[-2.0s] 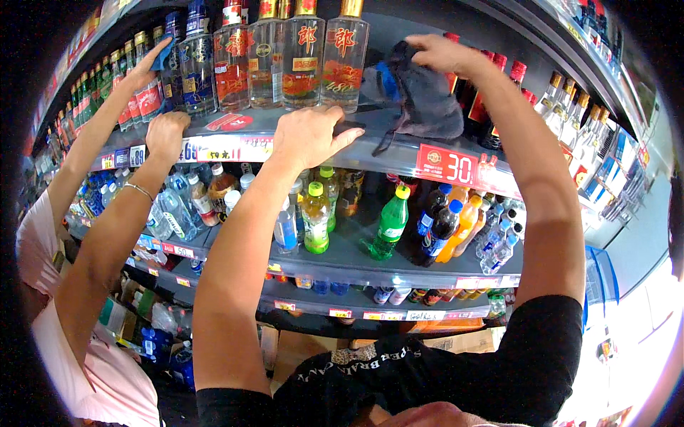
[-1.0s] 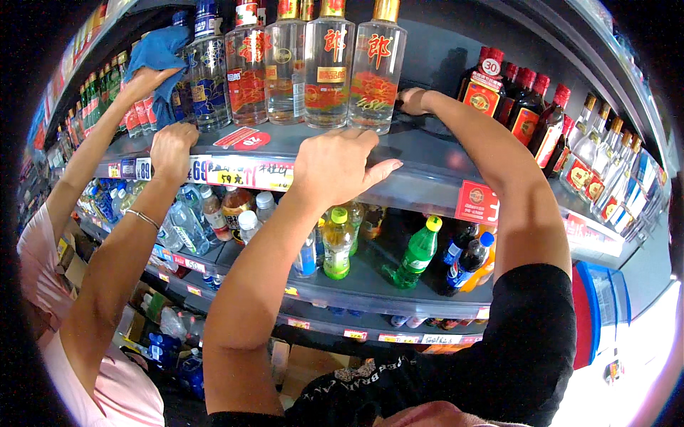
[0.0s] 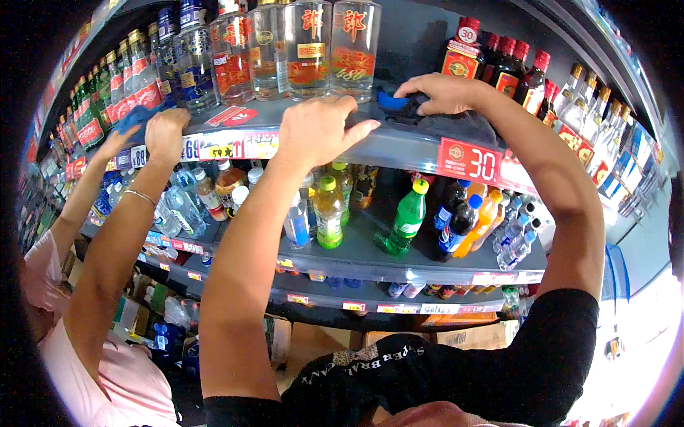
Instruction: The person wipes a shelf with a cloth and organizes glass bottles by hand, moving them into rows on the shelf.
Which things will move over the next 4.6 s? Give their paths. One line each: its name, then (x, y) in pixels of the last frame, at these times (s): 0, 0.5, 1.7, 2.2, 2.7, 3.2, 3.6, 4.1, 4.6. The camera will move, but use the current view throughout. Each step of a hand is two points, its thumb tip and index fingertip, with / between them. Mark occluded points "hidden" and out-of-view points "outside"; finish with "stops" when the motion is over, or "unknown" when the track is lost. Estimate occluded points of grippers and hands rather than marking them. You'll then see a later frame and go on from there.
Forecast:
dark gray and blue cloth: (427, 115) (469, 125) (583, 124) (563, 174) stops
dark red-label bottle with neck tag: (461, 60) (461, 60) (461, 60) (461, 60) (444, 68) (443, 67) (433, 66) (443, 69) (447, 69)
left hand: (375, 126)/(346, 113) (362, 122)/(341, 111) (357, 115)/(337, 109) (454, 50)/(417, 22) (459, 25)/(442, 23) (464, 14)/(452, 23) (450, 22)/(439, 20) (464, 24)/(450, 18) (461, 18)/(452, 23)
right hand: (420, 112)/(396, 99) (484, 128)/(456, 118) (597, 116)/(587, 100) (569, 166)/(558, 155) (564, 166)/(557, 157) stops

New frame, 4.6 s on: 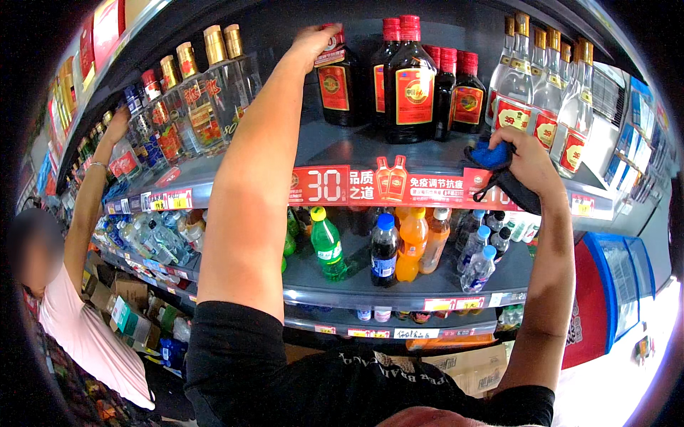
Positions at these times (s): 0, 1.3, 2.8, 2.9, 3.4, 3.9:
dark gray and blue cloth: (500, 167) (510, 161) (526, 156) (527, 154) (523, 156) (519, 157)
dark red-label bottle with neck tag: (337, 84) (309, 93) stops
left hand: (340, 25)/(339, 33) (283, 88)/(282, 81) (331, 139)/(320, 112) (331, 139)/(323, 118) (310, 117)/(293, 112) (329, 106)/(320, 94)
right hand: (508, 154)/(495, 142) (514, 148)/(503, 139) (530, 139)/(520, 136) (531, 140)/(521, 136) (526, 136)/(514, 132) (520, 143)/(509, 137)

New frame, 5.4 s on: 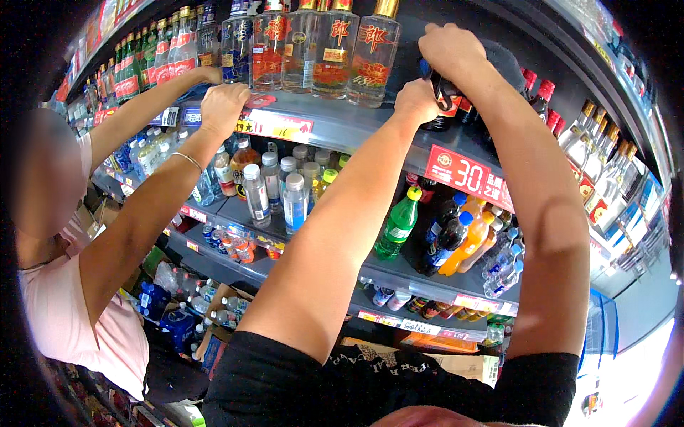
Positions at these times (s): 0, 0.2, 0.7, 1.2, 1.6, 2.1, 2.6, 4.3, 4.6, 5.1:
dark gray and blue cloth: (494, 66) (458, 99) (521, 175) (519, 174) (511, 99) (487, 96) (553, 173) (571, 196) stops
dark red-label bottle with neck tag: (445, 100) (438, 90) (419, 66) (359, 47) (422, 79) (445, 95) (446, 90) (462, 90) stops
left hand: (451, 110)/(431, 96) (440, 96)/(423, 82) (418, 78)/(412, 61) (356, 63)/(365, 42) (410, 87)/(414, 70) (433, 99)/(428, 85) (433, 95)/(425, 83) (416, 146)/(392, 123) (422, 145)/(397, 124) unknown
right hand: (441, 56)/(437, 50) (438, 70)/(428, 64) (535, 168)/(524, 144) (534, 166)/(521, 144) (520, 86)/(509, 58) (488, 80)/(476, 58) (565, 163)/(552, 144) (459, 45)/(469, 45) (451, 51)/(456, 48) (446, 43)/(444, 40)

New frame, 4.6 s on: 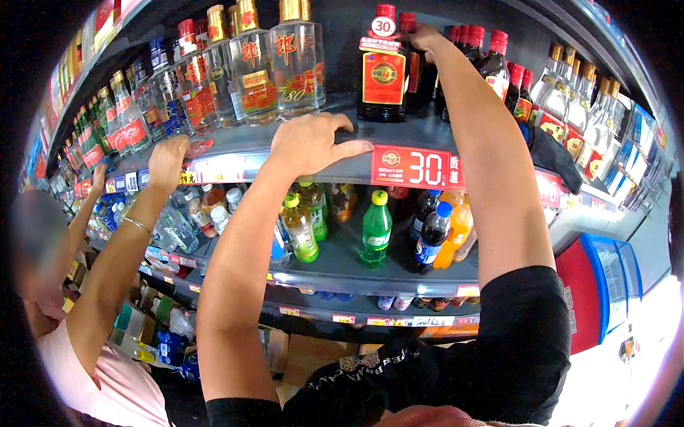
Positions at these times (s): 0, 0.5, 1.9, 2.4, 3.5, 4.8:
dark red-label bottle: (418, 70) (398, 73) hidden hidden hidden hidden
dark red-label bottle: (495, 75) (495, 75) (476, 93) (472, 92) (450, 88) (448, 87)
right hand: (384, 36)/(390, 31) (374, 30)/(372, 27) (468, 106)/(491, 76) (457, 97)/(483, 92) (441, 99)/(475, 83) (458, 26)/(474, 16)

